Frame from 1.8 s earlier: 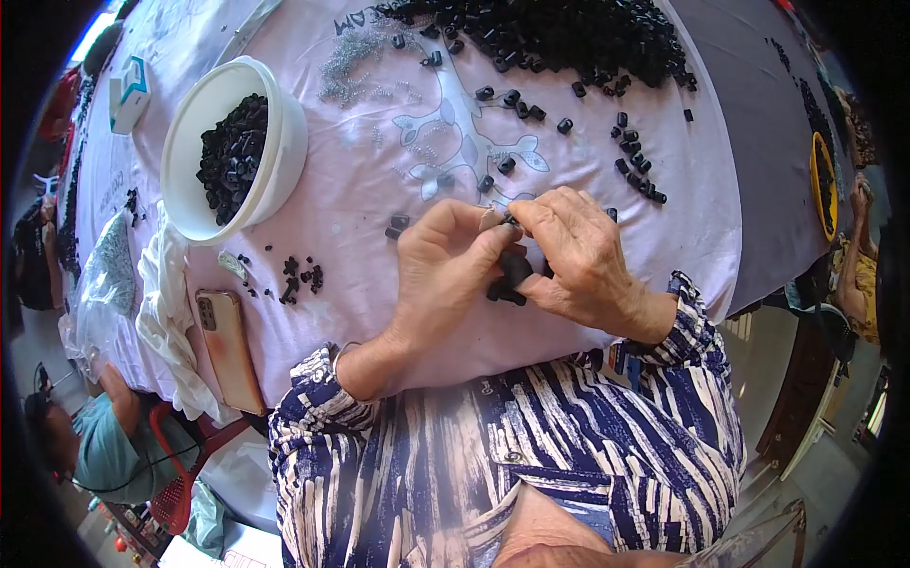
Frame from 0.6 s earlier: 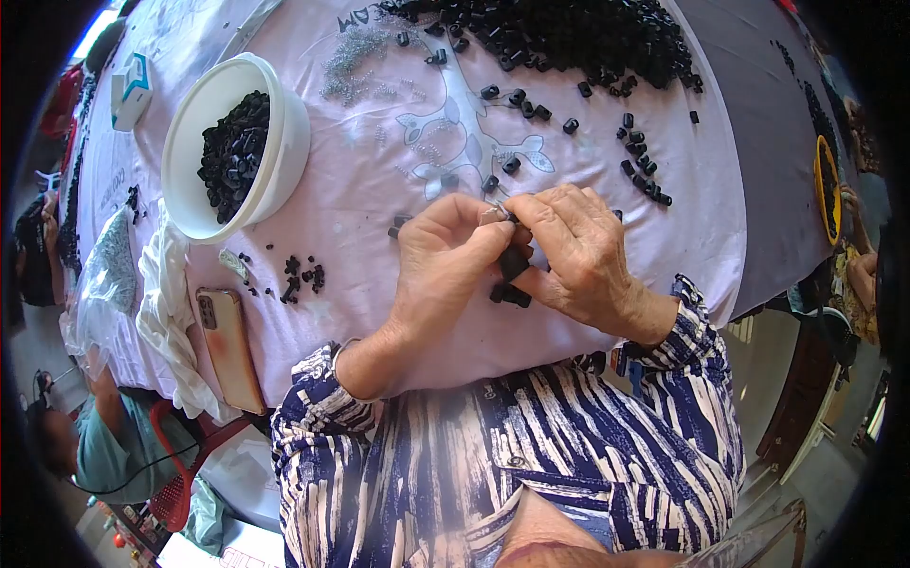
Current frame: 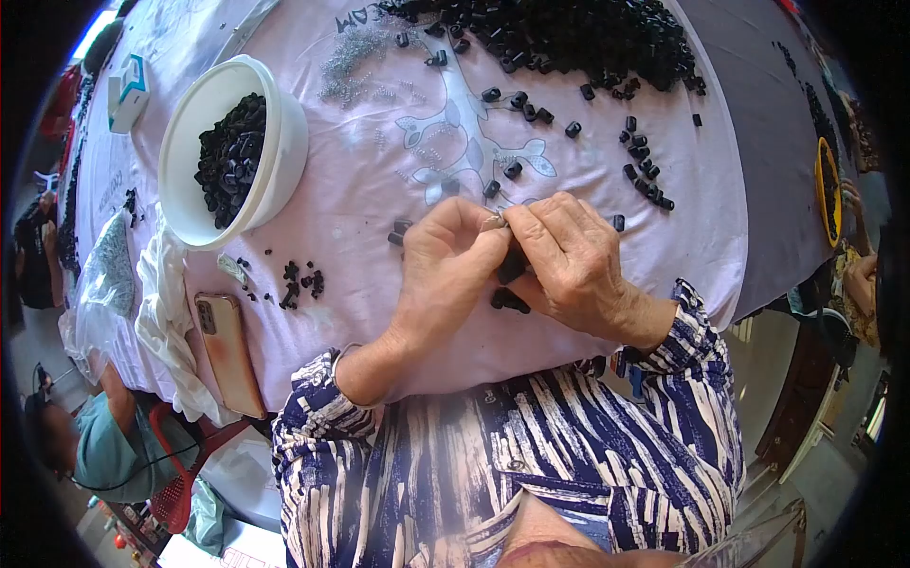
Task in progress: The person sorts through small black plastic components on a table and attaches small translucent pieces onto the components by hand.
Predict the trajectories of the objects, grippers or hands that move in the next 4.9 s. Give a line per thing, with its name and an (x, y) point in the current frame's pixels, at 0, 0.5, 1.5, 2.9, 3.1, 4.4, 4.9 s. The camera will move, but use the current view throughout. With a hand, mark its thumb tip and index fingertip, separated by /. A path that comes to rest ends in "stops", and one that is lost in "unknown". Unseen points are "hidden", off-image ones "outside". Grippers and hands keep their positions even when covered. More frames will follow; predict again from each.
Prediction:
small black plastic component: (506, 224) (509, 224) (511, 227) (478, 225) (478, 232) hidden hidden
left hand: (502, 228)/(497, 230) (505, 227)/(499, 234) (504, 234)/(490, 232) (461, 206)/(469, 210) (462, 215)/(466, 219) (520, 276)/(528, 261) (530, 275)/(526, 254)
right hand: (516, 268)/(515, 210) (517, 274)/(519, 214) (517, 272)/(518, 207) (576, 231)/(538, 207) (598, 208)/(561, 179) (578, 196)/(554, 166) (555, 211)/(548, 179)

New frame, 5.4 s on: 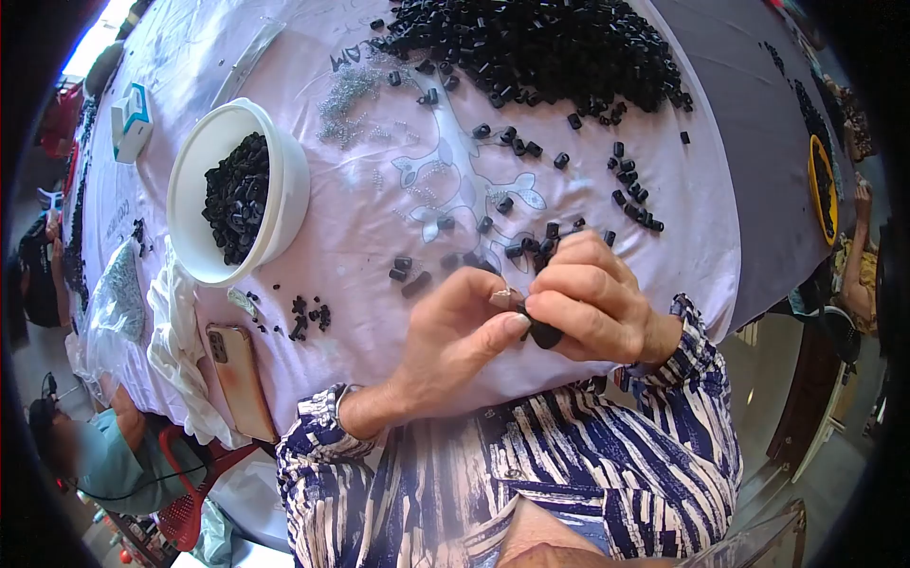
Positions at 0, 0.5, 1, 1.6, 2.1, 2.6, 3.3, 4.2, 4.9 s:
small black plastic component: (522, 308) (518, 320) (524, 322) (516, 293) (518, 305) (522, 302) (523, 306) (509, 283) (515, 301)
left hand: (521, 317)/(509, 303) (512, 325)/(519, 312) (510, 334)/(511, 313) (511, 304)/(504, 287) (517, 315)/(506, 296) (523, 311)/(509, 294) (523, 316)/(513, 296) (503, 294)/(493, 281) (508, 314)/(496, 297)
right hand: (524, 321)/(534, 299) (545, 366)/(537, 328) (611, 218)/(605, 201) (587, 212)/(575, 185) (547, 238)/(530, 201) (537, 206)/(514, 182) (523, 208)/(495, 173) (531, 285)/(527, 265) (586, 238)/(577, 214)

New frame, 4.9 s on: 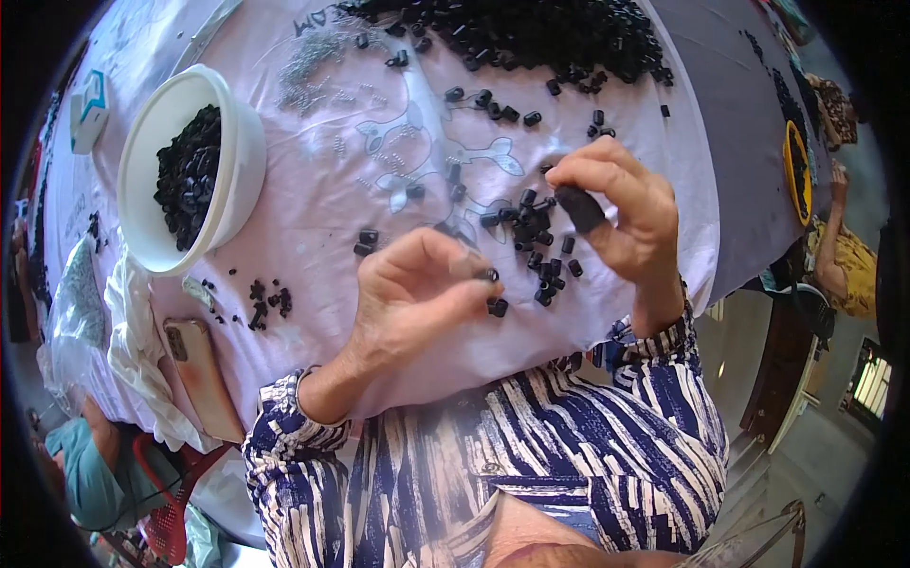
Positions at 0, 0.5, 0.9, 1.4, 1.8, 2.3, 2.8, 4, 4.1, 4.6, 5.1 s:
small black plastic component: (491, 275) (491, 287) (490, 285) (486, 270) (489, 267) (491, 268) (492, 269) (483, 248) stops
left hand: (483, 289)/(470, 271) (484, 304)/(471, 280) (484, 303)/(468, 278) (483, 283)/(465, 269) (486, 279)/(472, 264) (486, 283)/(475, 267) (486, 285)/(477, 270) (482, 259)/(472, 253) (484, 257)/(476, 252) (484, 258)/(475, 249) (488, 250)/(480, 241)
right hand: (565, 208)/(557, 181) (592, 205)/(566, 182) (568, 213)/(541, 186) (549, 236)/(534, 210) (519, 269)/(507, 247) (515, 269)/(498, 251) (516, 264)/(496, 254) (523, 259)/(499, 236) (517, 250)/(496, 230) (524, 258)/(503, 237) (518, 259)/(505, 235)

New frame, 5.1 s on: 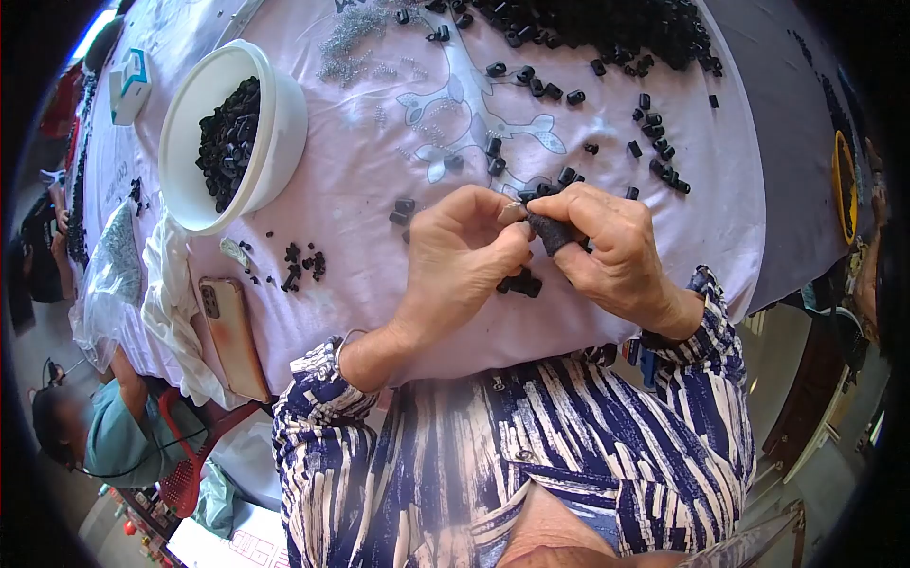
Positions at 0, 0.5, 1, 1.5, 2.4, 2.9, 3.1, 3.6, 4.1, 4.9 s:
small black plastic component: (528, 223) (530, 218) (519, 203) (523, 192) (520, 199) (525, 199) (526, 194) (519, 201) (514, 204) (513, 226)
left hand: (526, 227)/(519, 217) (525, 225)/(524, 210) (513, 209)/(508, 203) (511, 191)/(513, 195) (508, 199)/(500, 204) (521, 200)/(502, 195) (520, 196)/(505, 195) (514, 207)/(506, 212) (503, 204)/(500, 212) (515, 235)/(500, 234)
right hand: (556, 239)/(544, 212) (558, 231)/(548, 210) (538, 243)/(527, 201) (529, 245)/(533, 183) (528, 251)/(529, 188) (525, 247)/(536, 188) (529, 237)/(539, 186) (522, 250)/(527, 187) (516, 249)/(527, 195) (672, 120)/(676, 89)

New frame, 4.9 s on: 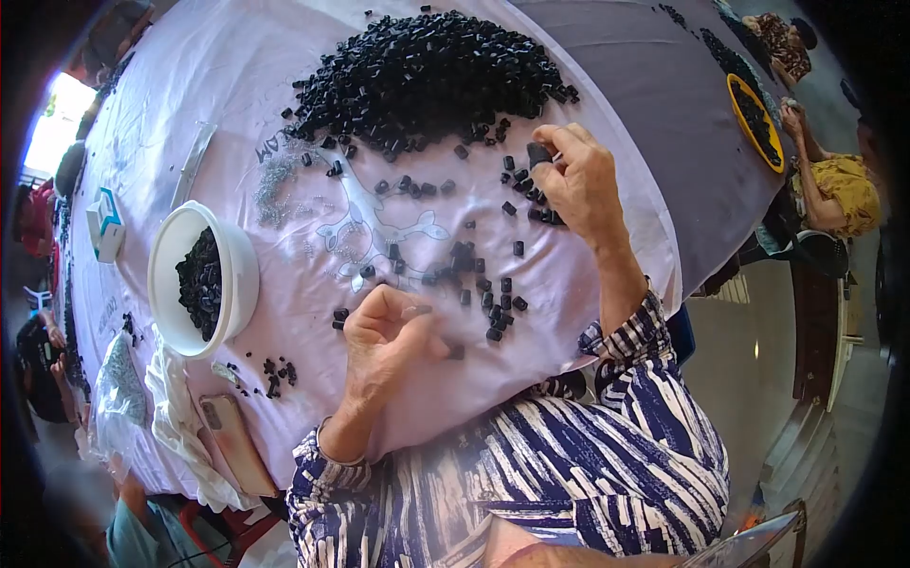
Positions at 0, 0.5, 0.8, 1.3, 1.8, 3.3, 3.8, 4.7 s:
left hand: (426, 316)/(413, 319) (435, 323)/(428, 322) (439, 322)/(437, 318) (432, 317)/(427, 316) (287, 322)/(274, 334) unknown
right hand: (538, 166)/(534, 137) (499, 178)/(480, 152) (472, 169)/(447, 137) (468, 321)/(436, 279) (460, 307)/(418, 272) (437, 308)/(391, 280) (394, 341)/(353, 314) (459, 343)/(438, 276)

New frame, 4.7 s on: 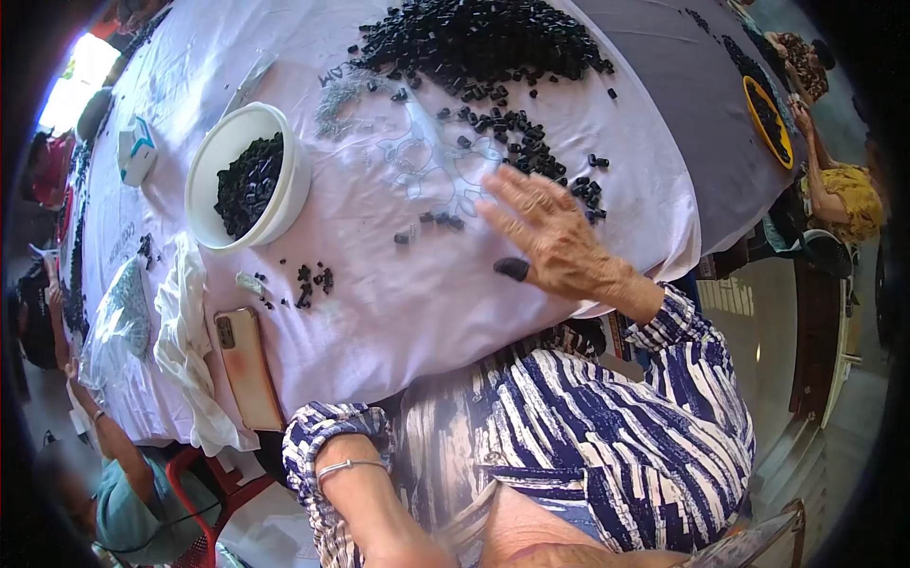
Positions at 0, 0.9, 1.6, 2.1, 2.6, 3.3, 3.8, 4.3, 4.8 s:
loose cluster of black plastic components: (535, 153) (560, 148) (578, 136) (566, 142) (559, 132) (497, 155) stops
small bunch of black plastic components: (442, 220) (442, 220) (442, 220) (442, 220) (442, 220) (442, 220) (440, 236) (510, 194) hidden
small black plastic component: (401, 239) (401, 239) (401, 239) (401, 239) (401, 239) (401, 239) (401, 239) (401, 239) (455, 204)
left hand: outside outside outside (571, 324)/(581, 300) (564, 329)/(563, 308) (531, 341)/(529, 322) (535, 338)/(534, 321) (531, 332)/(532, 322) (531, 331)/(542, 314)
right hand: (493, 268)/(482, 202) (513, 163)/(502, 114) (515, 193)/(511, 133) (531, 170)/(524, 120) (515, 168)/(507, 113) (466, 221)/(438, 197) (454, 238)/(423, 224) (515, 196)/(498, 177) (398, 255)/(383, 246)

